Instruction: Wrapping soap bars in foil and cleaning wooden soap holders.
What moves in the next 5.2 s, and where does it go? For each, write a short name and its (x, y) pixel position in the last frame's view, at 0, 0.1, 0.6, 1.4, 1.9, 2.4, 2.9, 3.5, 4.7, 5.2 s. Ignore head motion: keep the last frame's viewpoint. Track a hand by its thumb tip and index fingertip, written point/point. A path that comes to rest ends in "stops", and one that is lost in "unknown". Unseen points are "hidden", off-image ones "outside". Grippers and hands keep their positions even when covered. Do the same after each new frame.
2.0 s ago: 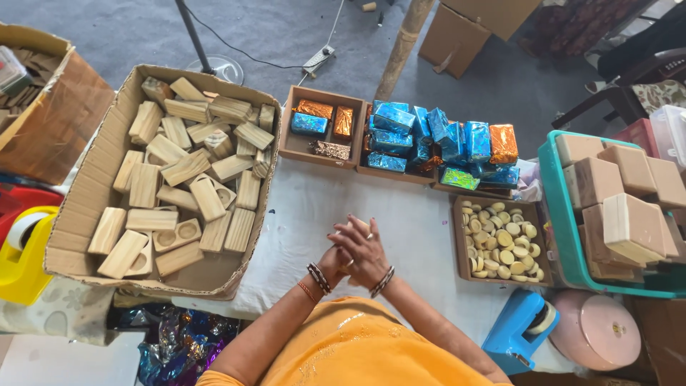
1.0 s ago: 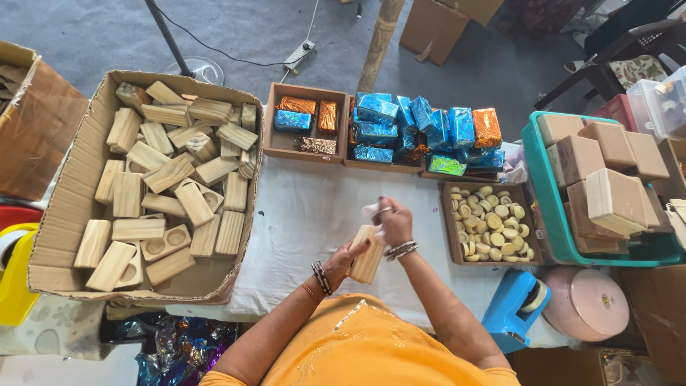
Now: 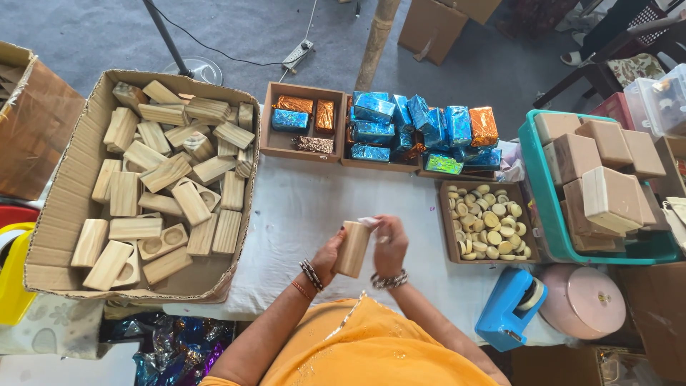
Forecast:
wooden holder with swivel lid: (352, 249) (353, 248) (361, 243) (367, 246) (367, 247) (360, 245) (356, 219) (374, 241) (368, 240) (362, 214)
small pale pink cloth: (370, 223) (372, 225) (379, 232) (382, 222) (382, 215) (382, 208) (377, 224) (390, 207) hidden (385, 227)
left hand: (346, 231)/(360, 232) (345, 229)/(359, 227) (355, 223)/(358, 219) (369, 247)/(360, 221) (361, 232)/(367, 220) (353, 223)/(364, 217) (350, 215)/(334, 190) (378, 246)/(377, 226) (365, 220)/(375, 221) (358, 213)/(330, 186)
right hand: (374, 225)/(370, 225) (350, 243)/(350, 236) (385, 215)/(369, 222) (391, 215)/(383, 217) (381, 210)/(372, 215) (361, 221)/(356, 218) (373, 217)/(370, 210) (395, 199)/(393, 199) (377, 210)/(371, 207) (377, 221)/(372, 214)

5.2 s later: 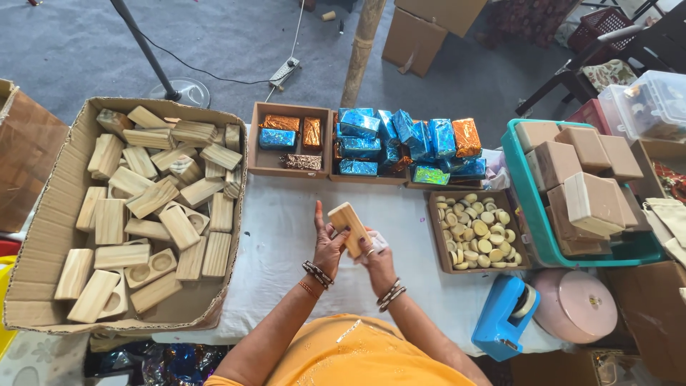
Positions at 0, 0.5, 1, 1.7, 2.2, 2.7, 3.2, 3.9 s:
wooden holder with swivel lid: (350, 229) (368, 250) (348, 238) (343, 236) (369, 264) (351, 243) (359, 259) (372, 262)
small pale pink cloth: (374, 241) (389, 221) (346, 254) (361, 262) (380, 231) (350, 272) (379, 229) (383, 226)
left hand: (347, 229)/(317, 203) (369, 265)/(357, 239) (335, 227)/(351, 226) (337, 227)/(324, 218) (376, 263)/(366, 245) (335, 238)/(353, 236) (353, 242)/(360, 238) (369, 268)/(357, 235)
right hand: (365, 236)/(361, 229) (375, 215)/(372, 218) (346, 261)/(335, 248) (371, 244)/(353, 245) (385, 225)/(377, 221) (343, 271)/(335, 258) (380, 225)/(370, 222) (383, 216)/(380, 219)

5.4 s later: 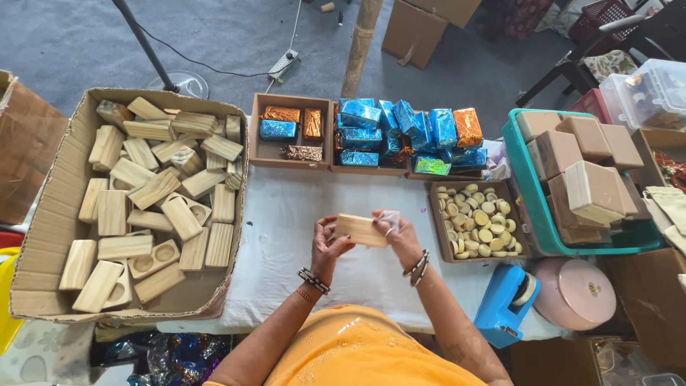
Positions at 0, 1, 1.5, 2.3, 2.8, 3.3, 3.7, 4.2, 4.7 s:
wooden holder with swivel lid: (360, 231) (345, 231) (352, 242) (347, 251) (356, 258) (347, 233) (360, 243) (354, 244) (338, 225)
small pale pink cloth: (389, 221) (344, 250) (372, 237) (363, 240) (371, 227) (357, 250) (378, 221) (365, 220) (361, 236)
left hand: (344, 236)/(332, 215) (335, 227)/(338, 214) (347, 232)/(341, 220) (347, 236)/(350, 225) (349, 238)/(356, 231) (338, 227)/(318, 216) (362, 238)/(358, 228) (347, 230)/(352, 221) (339, 226)/(317, 201)
right hand: (375, 223)/(374, 216) (340, 254)/(338, 234) (381, 221)/(362, 225) (362, 238)/(365, 218) (372, 225)/(359, 219) (365, 236)/(354, 234) (368, 224)/(373, 208) (366, 223)/(372, 199) (359, 237)/(352, 230)

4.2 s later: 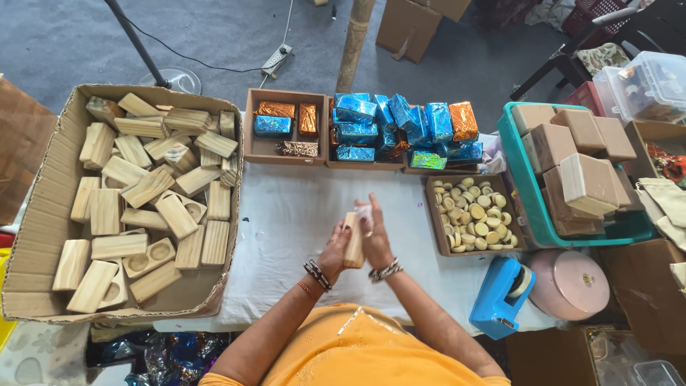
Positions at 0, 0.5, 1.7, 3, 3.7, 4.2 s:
wooden holder with swivel lid: (353, 240) (336, 222) (346, 241) (348, 241) (345, 236) (351, 237)
small pale pink cloth: (364, 217) (360, 232) (370, 211) (362, 218) (357, 241) (373, 230)
left hand: (346, 226)/(351, 217) (338, 222)/(316, 198) (348, 232)/(351, 228) (345, 227)/(354, 219) (337, 219)/(346, 211) (344, 220)/(336, 216)
right hand: (366, 219)/(371, 195) (358, 233)/(351, 227) (375, 221)/(378, 213) (372, 225)/(363, 213) (360, 246)/(356, 234) (373, 235)/(371, 229)

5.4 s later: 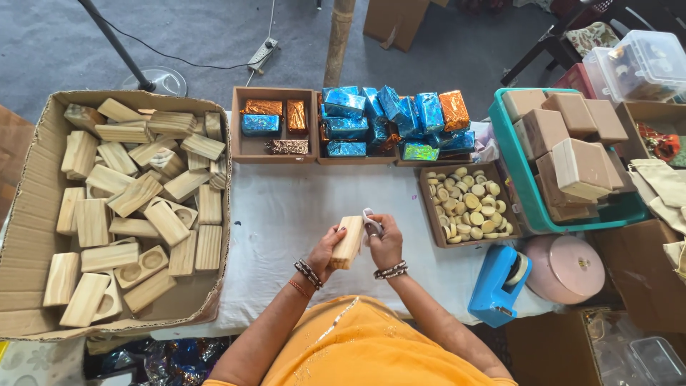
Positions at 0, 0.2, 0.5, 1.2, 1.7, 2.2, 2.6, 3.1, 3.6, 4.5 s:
wooden holder with swivel lid: (346, 242) (337, 235) (339, 246) (316, 245) (329, 249) (350, 233) (368, 230) stops
small pale pink cloth: (371, 222) (350, 248) (360, 225) (386, 248) (403, 263) stops
left hand: (342, 227)/(348, 222) (332, 223)/(338, 218) (333, 232)/(338, 228) (305, 229)/(321, 231) (317, 242)/(322, 234) (323, 236)/(326, 230) (296, 260)/(298, 254) (300, 269)/(282, 252) stops
right hand: (368, 227)/(367, 221) (353, 247)/(352, 239) (359, 231)/(360, 224) (373, 255)/(387, 242) (325, 259)/(348, 228) (374, 237)/(383, 212) (388, 231)/(397, 210) (471, 199)/(485, 188) (459, 217)/(460, 199) (472, 205)/(477, 198)

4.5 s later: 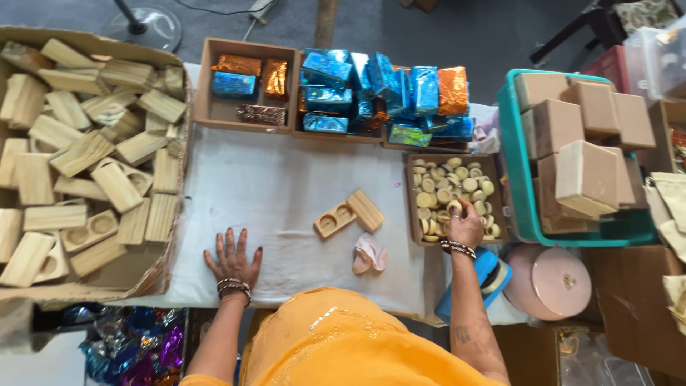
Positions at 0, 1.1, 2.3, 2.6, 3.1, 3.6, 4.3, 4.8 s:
wooden holder with swivel lid: (338, 218) (338, 218) (334, 218) (332, 217) (333, 216) (320, 215) stops
small round wooden insert: (454, 208) (326, 225) (323, 222) (323, 222) (323, 222) (308, 214) (314, 203) hidden
small round wooden insert: (462, 212) hidden hidden (339, 213) (339, 212) (327, 214) hidden hidden
right hand: (450, 207)/(457, 200) (328, 221)/(330, 219) (346, 210)/(347, 204) (343, 214)/(340, 211) (360, 213)/(367, 196) (355, 253)/(326, 211) (309, 240)/(318, 198) (319, 237)/(323, 197)

